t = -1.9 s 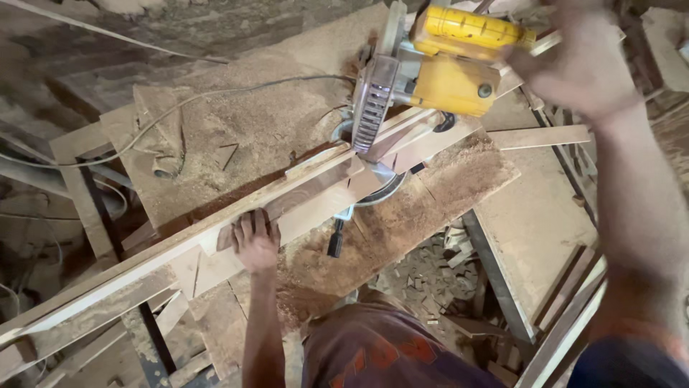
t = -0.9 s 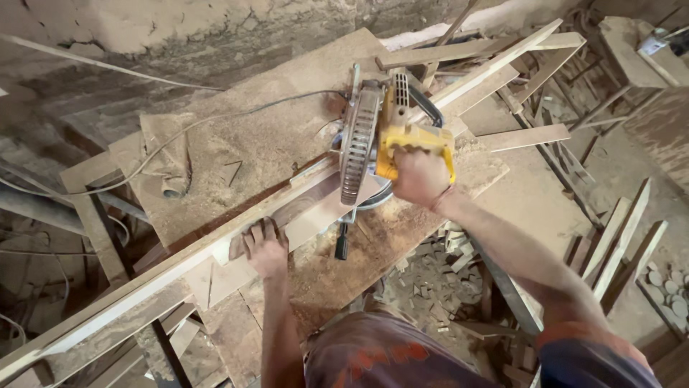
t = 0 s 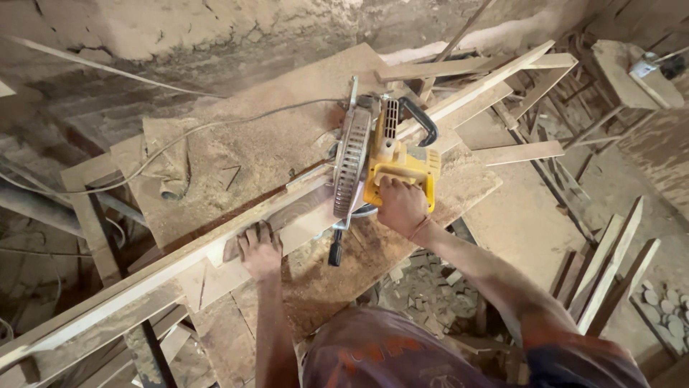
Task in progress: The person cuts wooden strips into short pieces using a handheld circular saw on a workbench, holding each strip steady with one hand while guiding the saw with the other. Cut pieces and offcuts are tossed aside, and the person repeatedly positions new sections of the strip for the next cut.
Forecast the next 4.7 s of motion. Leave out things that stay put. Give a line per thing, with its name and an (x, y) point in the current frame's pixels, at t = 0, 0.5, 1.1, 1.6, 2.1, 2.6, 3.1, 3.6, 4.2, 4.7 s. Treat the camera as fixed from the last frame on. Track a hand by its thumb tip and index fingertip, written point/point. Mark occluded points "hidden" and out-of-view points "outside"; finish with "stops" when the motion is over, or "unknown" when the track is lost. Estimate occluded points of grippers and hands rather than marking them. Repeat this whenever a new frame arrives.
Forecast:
yellow miter saw: (383, 157) (389, 114) (392, 102) (393, 104) (392, 111) (383, 148) (380, 157) (381, 156) (394, 100) (393, 102)
short brown wooden strip: (292, 214) (296, 210) (300, 227) (295, 213) (297, 214) (295, 214) (294, 213) (294, 211) (319, 233) (311, 241)
left hand: (277, 230)/(262, 216) (272, 239)/(231, 234) (231, 260)/(228, 257) (266, 229)/(244, 232) (268, 235)/(245, 232) (269, 238)/(250, 236) (267, 235)/(249, 233) (266, 232)/(248, 228) (289, 288)/(277, 264) (262, 250)/(255, 252)
right hand: (385, 203)/(386, 189) (408, 113)/(412, 95) (406, 95)/(412, 68) (408, 98)/(417, 83) (410, 107)/(407, 91) (389, 185)/(387, 162) (387, 198)/(388, 183) (384, 199)/(380, 180) (410, 90)/(408, 63) (409, 92)/(409, 64)

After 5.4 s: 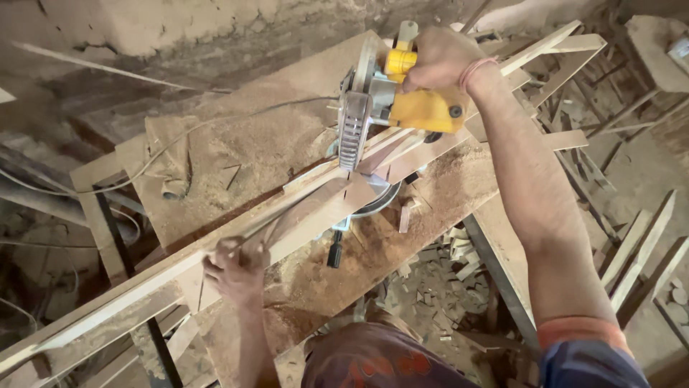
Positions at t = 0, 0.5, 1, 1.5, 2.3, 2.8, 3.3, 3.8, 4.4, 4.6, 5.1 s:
yellow miter saw: (390, 100) (389, 102) (388, 112) (380, 147) (380, 136) (392, 96) (391, 96) (392, 102) (392, 104) (391, 106) (382, 147)
short brown wooden strip: (293, 221) (301, 207) (313, 202) (306, 206) (310, 202) (330, 223) (299, 211) (310, 202) (320, 195) (321, 196) (314, 201)
left hand: (256, 242)/(221, 243) (270, 228)/(250, 224) (281, 223)/(263, 220) (285, 228)/(267, 223) (288, 226)/(269, 220) (311, 263)/(297, 253) (271, 250)/(256, 230) (276, 227)/(264, 221) (289, 223)/(278, 215) (289, 221)/(276, 215) (291, 223)/(279, 221)
right hand: (408, 91)/(425, 76) (407, 91)/(427, 76) (405, 105)/(405, 80) (396, 180)/(388, 159) (395, 150)/(392, 127) (408, 87)/(413, 57) (407, 86)/(416, 61) (409, 93)/(412, 67) (412, 93)/(409, 68) (412, 93)/(409, 72) (393, 179)/(392, 160)

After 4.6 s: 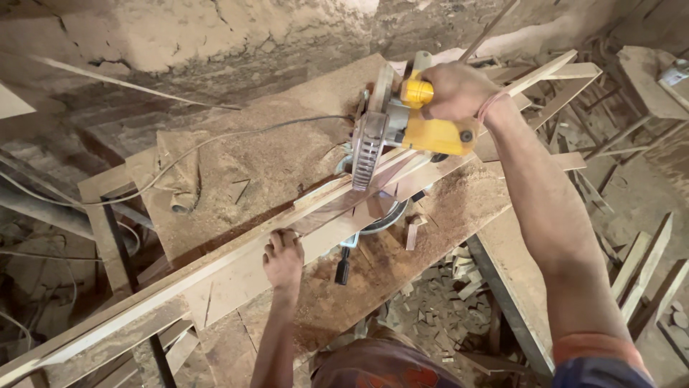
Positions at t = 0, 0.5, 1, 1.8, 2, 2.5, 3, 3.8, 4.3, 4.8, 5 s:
yellow miter saw: (404, 126) (394, 166) (390, 174) (391, 175) (391, 150) (404, 122) (403, 122) (403, 122) (402, 125) (393, 162) (392, 172)
short brown wooden strip: (328, 212) (322, 217) (321, 217) (317, 217) (321, 220) (348, 239) (333, 237) (324, 213) (331, 211) (325, 214) (324, 214)
left hand: (297, 236)/(284, 230) (298, 238)/(286, 237) (300, 238)/(285, 233) (296, 237)/(287, 230) (313, 241)/(293, 229) (326, 272)/(319, 247) (312, 260)/(303, 249) (301, 234)/(291, 225) (309, 228)/(301, 222) stops
right hand: (425, 115)/(422, 95) (404, 197)/(402, 179) (393, 213)/(396, 202) (395, 210)/(393, 195) (404, 163)/(406, 136) (421, 111)/(424, 85) (420, 110)/(425, 86) (422, 113)/(428, 95) (423, 116)/(422, 92) (410, 187)/(406, 171) (396, 206)/(396, 191)

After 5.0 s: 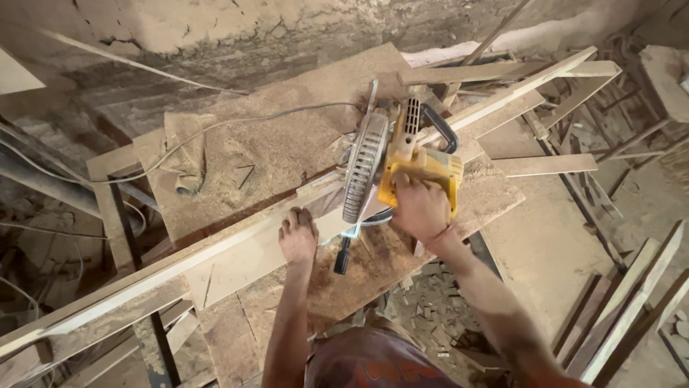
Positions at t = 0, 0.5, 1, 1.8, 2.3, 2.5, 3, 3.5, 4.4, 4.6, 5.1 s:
yellow miter saw: (396, 164) (395, 168) (410, 112) (410, 112) (411, 114) (410, 117) (398, 150) (395, 166) (398, 137) (410, 116) (410, 113)
short brown wooden strip: (326, 204) (326, 205) (343, 217) (333, 202) (343, 195) (344, 194) (336, 199) (331, 200) (342, 202) (355, 206) (328, 202)
left hand: (311, 218)/(304, 211) (310, 217)/(305, 210) (335, 237)/(324, 220) (307, 220)/(292, 206) (320, 213)/(306, 202) (323, 209)/(309, 199) (322, 212)/(310, 201) (322, 213)/(311, 202) (333, 220)/(318, 208) (347, 233)/(336, 214) (316, 212)/(299, 202)
right hand: (399, 198)/(400, 183) (397, 216)/(392, 196) (426, 102)/(433, 76) (426, 103)/(436, 82) (428, 107)/(443, 91) (431, 110)/(438, 89) (418, 168)/(413, 150) (394, 208)/(397, 191) (418, 148)/(407, 110) (423, 103)/(431, 83) (426, 104)/(429, 82)

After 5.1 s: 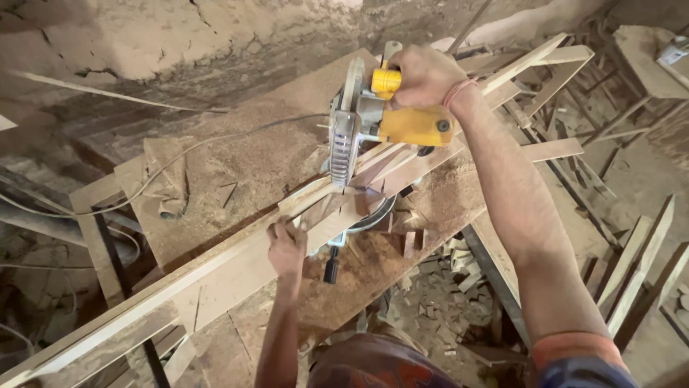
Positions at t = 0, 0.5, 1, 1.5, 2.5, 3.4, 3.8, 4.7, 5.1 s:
yellow miter saw: (380, 117) (381, 118) (381, 118) (374, 142) (374, 173) (381, 117) stops
short brown wooden strip: (313, 212) (325, 204) (328, 203) (324, 206) (321, 208) (347, 211) (351, 226) (323, 219) (332, 222)
left hand: (301, 224)/(284, 215) (315, 218)/(303, 207) (315, 218)/(308, 203) (306, 220)/(309, 205) (307, 220)/(311, 204) (340, 236)/(333, 217) (347, 246)/(338, 236) (320, 235)/(308, 212) (328, 249)/(313, 216)
right hand: (394, 108)/(395, 86) (393, 109)/(410, 93) (393, 113)/(395, 87) (391, 151)/(396, 131) (370, 225)/(379, 203) (397, 105)/(395, 79) (394, 105)/(397, 82) (396, 108)/(399, 89) (396, 107)/(404, 89)

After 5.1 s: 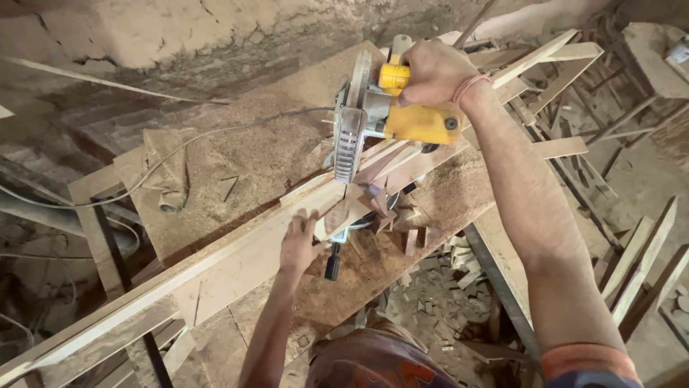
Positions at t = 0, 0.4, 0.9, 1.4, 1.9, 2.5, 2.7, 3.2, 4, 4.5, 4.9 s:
yellow miter saw: (385, 113) (386, 114) (387, 115) (387, 116) (388, 121) (384, 166) (384, 172) (383, 172) (393, 113) stops
short brown wooden strip: (334, 218) (322, 208) (338, 197) (341, 196) (335, 198) (321, 204) (315, 204) (329, 204) (355, 215) (330, 202) (337, 191)
left hand: (329, 245)/(314, 211) (306, 221)/(290, 209) (330, 206)/(322, 197) (332, 210)/(326, 192) (323, 207)/(329, 191) (319, 196)/(322, 182) (330, 206)/(332, 187) (331, 218)/(332, 190) (358, 226)/(350, 216) (330, 210)/(321, 198) (349, 197)/(343, 190)
right hand: (403, 103)/(411, 85) (402, 103)/(407, 82) (401, 103)/(406, 82) (404, 103)/(417, 89) (411, 111)/(418, 98) (386, 213)/(398, 190) (393, 214)/(396, 196) (382, 225)/(392, 206) (411, 102)/(420, 70) (405, 101)/(422, 71) (406, 103)/(418, 78)

